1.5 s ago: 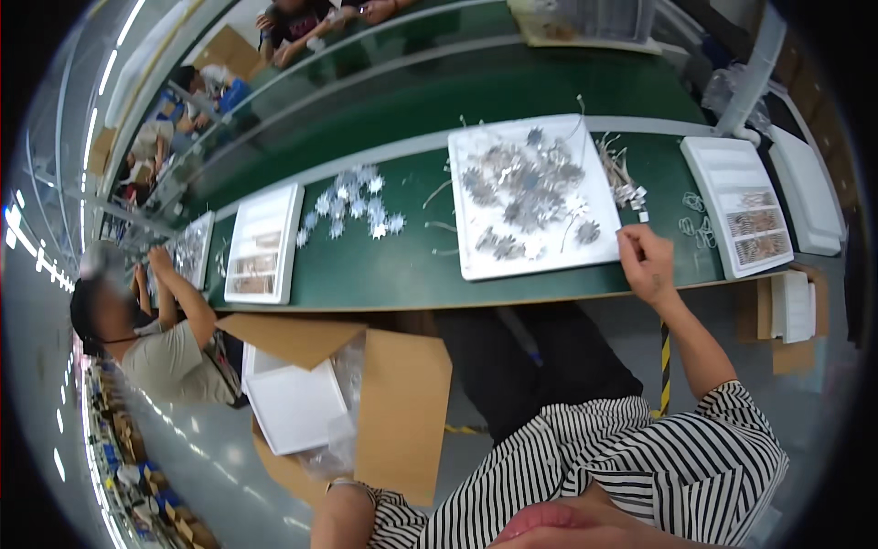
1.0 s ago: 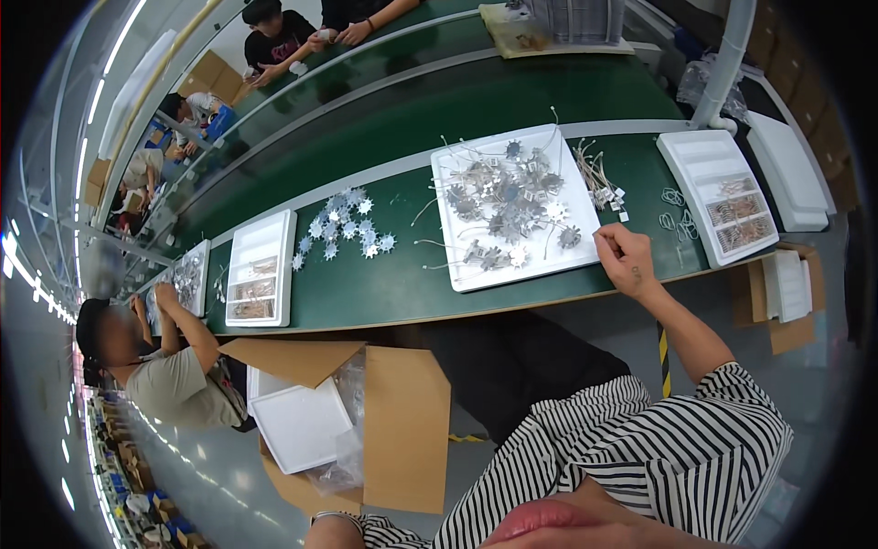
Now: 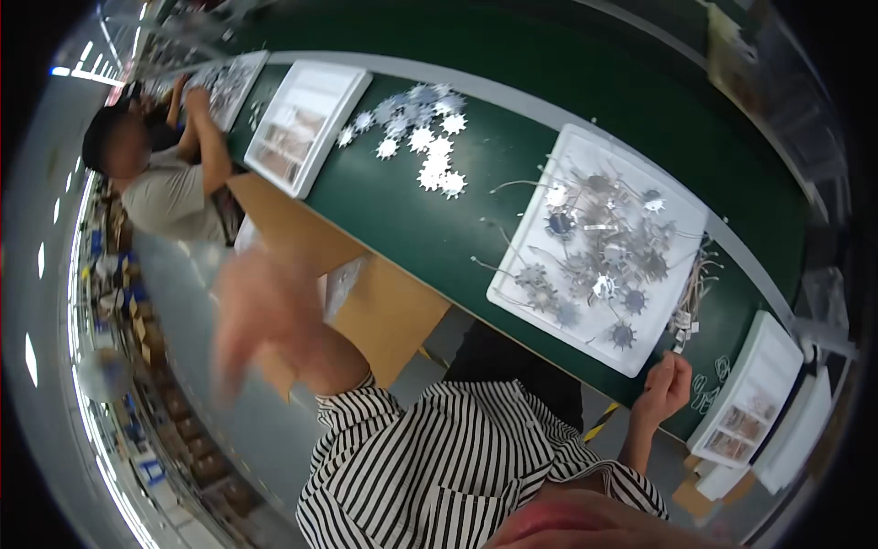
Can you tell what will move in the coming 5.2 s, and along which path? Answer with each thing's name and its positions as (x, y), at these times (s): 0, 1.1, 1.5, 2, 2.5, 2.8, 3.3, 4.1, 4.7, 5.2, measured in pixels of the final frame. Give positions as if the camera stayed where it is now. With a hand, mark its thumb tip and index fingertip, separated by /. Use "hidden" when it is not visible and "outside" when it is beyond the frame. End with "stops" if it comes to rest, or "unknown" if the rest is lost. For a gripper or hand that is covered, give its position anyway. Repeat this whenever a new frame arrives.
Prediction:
star-shaped metal disc: hidden hidden hidden hidden (325, 196) (321, 222) (497, 124) (570, 150) (567, 150) (575, 146)
small bunch of white connector wires: hidden hidden hidden (695, 296) (713, 285) (741, 286) (713, 262) (620, 200) (592, 194) (595, 188)
left hand: (254, 309)/(295, 281) (379, 157)/(359, 126) (392, 176)/(379, 154) (384, 181)/(371, 166) (313, 196)/(320, 181) (315, 219)/(327, 195) (468, 123)/(468, 95) (565, 155)/(566, 120) (568, 166)/(569, 131) (577, 166)/(577, 130)
right hand: (670, 359)/(665, 355) (680, 352)/(679, 345) (676, 352)/(676, 345) (712, 344)/(719, 345) (701, 300)/(706, 300) (742, 284)/(734, 285) (752, 275)/(759, 255) (603, 180)/(614, 173) (601, 201)/(608, 192) (609, 204)/(622, 211)

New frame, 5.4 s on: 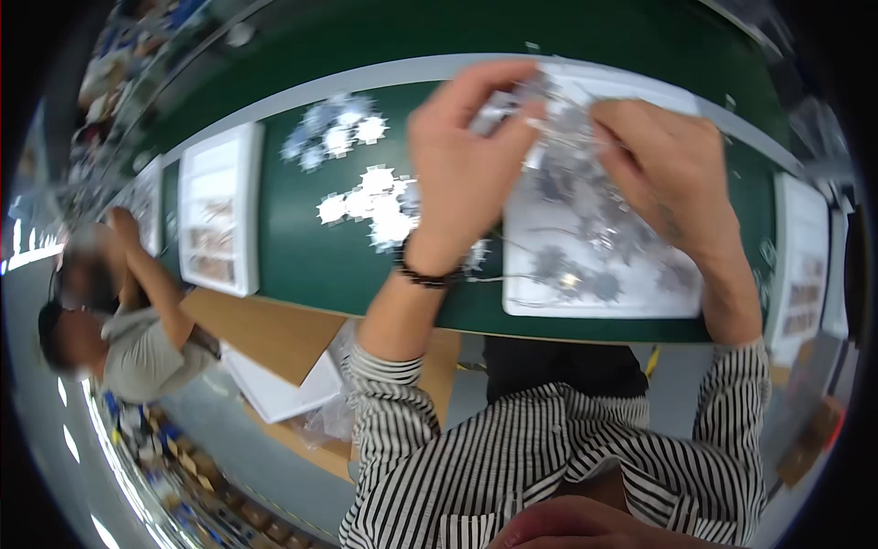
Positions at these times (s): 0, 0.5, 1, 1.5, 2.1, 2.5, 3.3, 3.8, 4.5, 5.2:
star-shaped metal disc: (532, 91) (569, 112) (600, 136) hidden hidden hidden hidden hidden hidden hidden
star-shaped metal disc: (490, 114) (484, 116) (477, 118) (469, 121) (472, 110) (485, 102) (503, 80) (517, 90) (505, 85) hidden
small bunch of white connector wires: (573, 126) (600, 102) hidden hidden (598, 107) (566, 130) (561, 131) (572, 123) hidden hidden
left hand: (542, 108)/(534, 71) (556, 96)/(564, 87) (583, 141)/(571, 119) (536, 72)/(513, 59) (463, 108)/(484, 61) (476, 81)/(495, 53) (496, 96)/(482, 49) (523, 109)/(512, 66) (439, 72)/(468, 38) (368, 72)/(427, 24)
right hand: (605, 141)/(614, 132) (613, 113)/(605, 104) (663, 106)/(617, 71) (608, 150)/(581, 146) (598, 125)/(591, 142) (584, 150)/(584, 164) (576, 151)/(570, 186) (584, 140)/(598, 180) (586, 105)/(588, 152) (587, 129)/(585, 109)

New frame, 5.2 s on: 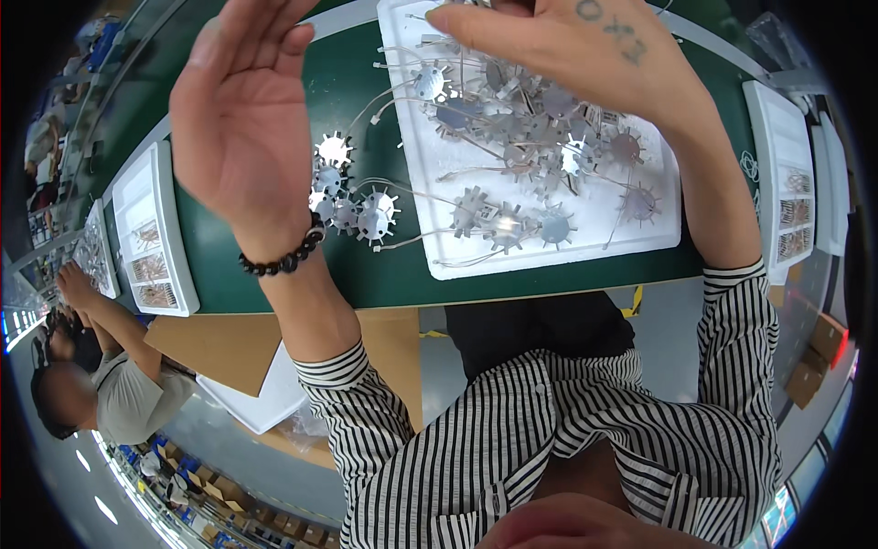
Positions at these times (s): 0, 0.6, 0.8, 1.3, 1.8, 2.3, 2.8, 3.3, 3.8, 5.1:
small bunch of white connector wires: hidden hidden hidden hidden hidden hidden hidden outside (398, 88) (418, 108)
handful of star-shaped metal discs: hidden (283, 182) (289, 186) (309, 176) (316, 181) (312, 186) (296, 182) (276, 178) (340, 189) (387, 207)
left hand: (187, 52)/outside (312, 179)/(270, 146) (327, 178)/(284, 160) (350, 168)/(326, 155) (346, 170)/(324, 172) (353, 168)/(315, 158) (212, 167)/(213, 159) (211, 155)/(252, 103) (249, 141)/(357, 78) (289, 154)/(390, 116)
right hand: (458, 16)/(469, 5) outside outside outside outside outside unknown

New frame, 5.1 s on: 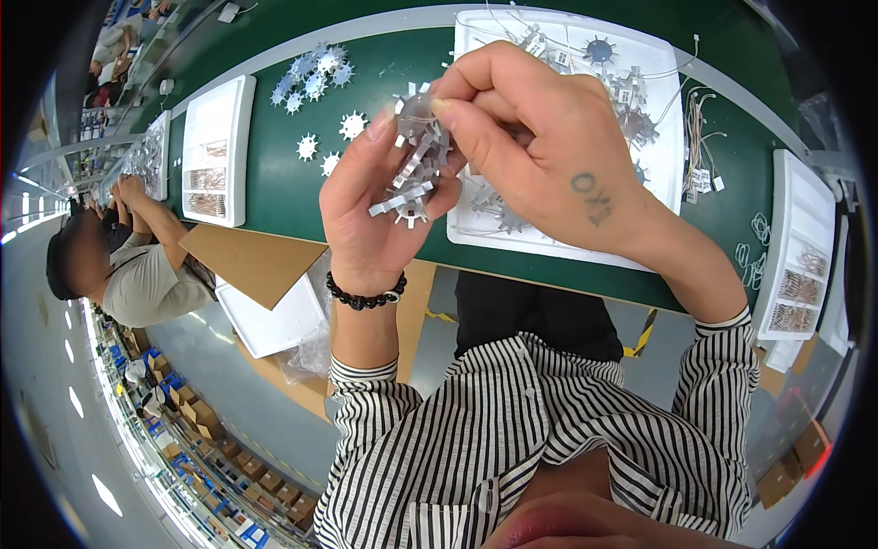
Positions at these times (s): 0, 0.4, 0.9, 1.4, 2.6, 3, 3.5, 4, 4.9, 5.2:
small bunch of white connector wires: (446, 107) (425, 121) hidden hidden hidden hidden hidden hidden hidden hidden
handful of star-shaped metal discs: (414, 167) (405, 171) (429, 188) (435, 209) (452, 290) (387, 315) (435, 287) (428, 291) (421, 262) (419, 210)
bunch of white connector wires: (698, 148) (698, 148) (698, 148) (698, 148) (698, 148) (698, 148) (697, 132) (725, 127) (717, 127) (498, 167)
left hand: (358, 117)/(430, 108) (350, 122)/(422, 97) (400, 128)/(461, 100) (442, 147)/(472, 156) (449, 246)/(457, 243) (367, 290)/(378, 242) (417, 259)/(446, 214) (415, 266)/(442, 220) (400, 230)/(421, 185) (405, 179)/(414, 142)
right hand: (449, 118)/(453, 104) (447, 124)/(432, 98) (446, 127)/(434, 117) (444, 163)/(426, 110) (506, 176)/(475, 149) (509, 135)/(489, 95) (687, 136)/(703, 148) (742, 123)/(730, 125) (720, 114)/(708, 106) (502, 188)/(508, 172)

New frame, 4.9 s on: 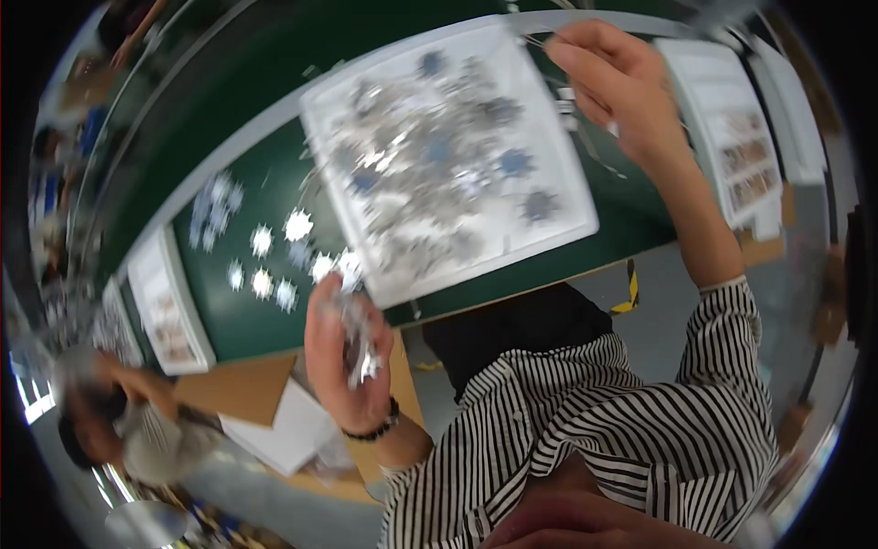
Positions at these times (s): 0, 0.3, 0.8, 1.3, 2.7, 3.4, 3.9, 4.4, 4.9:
handful of star-shaped metal discs: (358, 340) (333, 298) (322, 302) (316, 297) (361, 289) (363, 273) (354, 303) (355, 299) (315, 327)
bunch of white connector wires: (562, 69) (362, 238) (319, 228) (317, 212) (439, 189) (493, 120) (421, 196) (423, 200) (364, 169)
left hand: (327, 322)/(330, 274) (305, 280)/(305, 241) (296, 280)/(284, 248) (320, 279)/(297, 256) (343, 258)/(351, 202) (337, 229)/(346, 177) (308, 250)/(323, 175) (316, 251)/(334, 182) (282, 302)/(294, 256)
right hand: (559, 54)/(548, 54) (377, 252)/(379, 234) (340, 270)/(362, 267) (338, 255)/(366, 255) (465, 204)/(448, 175) (490, 137)/(472, 126) (416, 237)/(399, 227) (442, 235)/(430, 223) (386, 165)/(408, 166)

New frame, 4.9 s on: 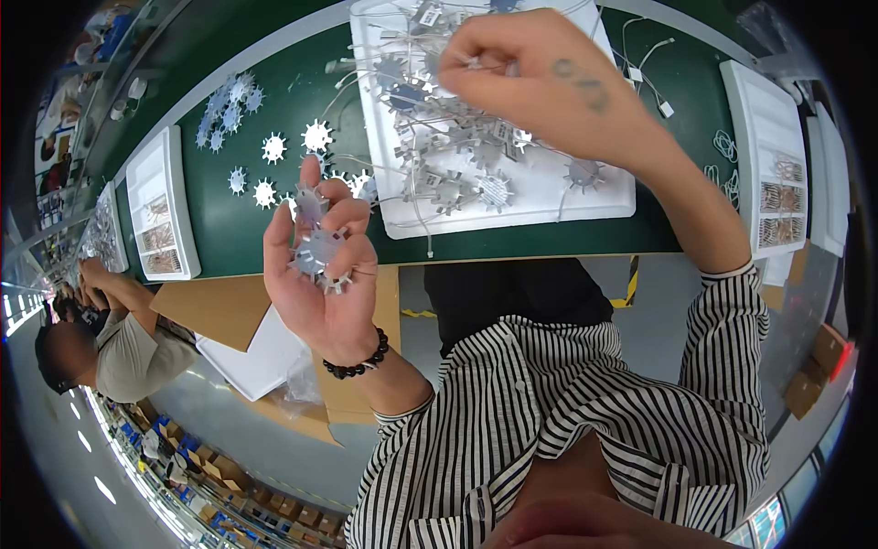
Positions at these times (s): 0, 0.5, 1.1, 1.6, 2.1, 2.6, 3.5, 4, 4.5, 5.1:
handful of star-shaped metal discs: (318, 244) (323, 248) (332, 257) (331, 254) (381, 207) (374, 136) (329, 202) (320, 215) (327, 221) (361, 205)
bunch of white connector wires: (432, 66) (411, 134) (385, 229) (364, 214) (430, 161) (576, 123) (419, 183) (405, 181) (401, 165) (409, 141)
left hand: (286, 210)/(311, 160) (282, 225)/(306, 173) (275, 228)/(311, 163) (275, 216)/(312, 155) (372, 181)/(386, 158) (427, 88)/(421, 86) (278, 177)/(313, 84) (292, 218)/(270, 108) (321, 209)/(286, 98) (308, 154)/(329, 133)
right hand: (455, 72)/(475, 83) (432, 33)/(445, 41) (363, 217)/(368, 211) (356, 216)/(380, 217) (412, 185)/(445, 181) (561, 149)/(564, 119) (386, 170)/(396, 159) (368, 181)/(392, 176) (365, 183)/(373, 182) (373, 151)/(366, 157)

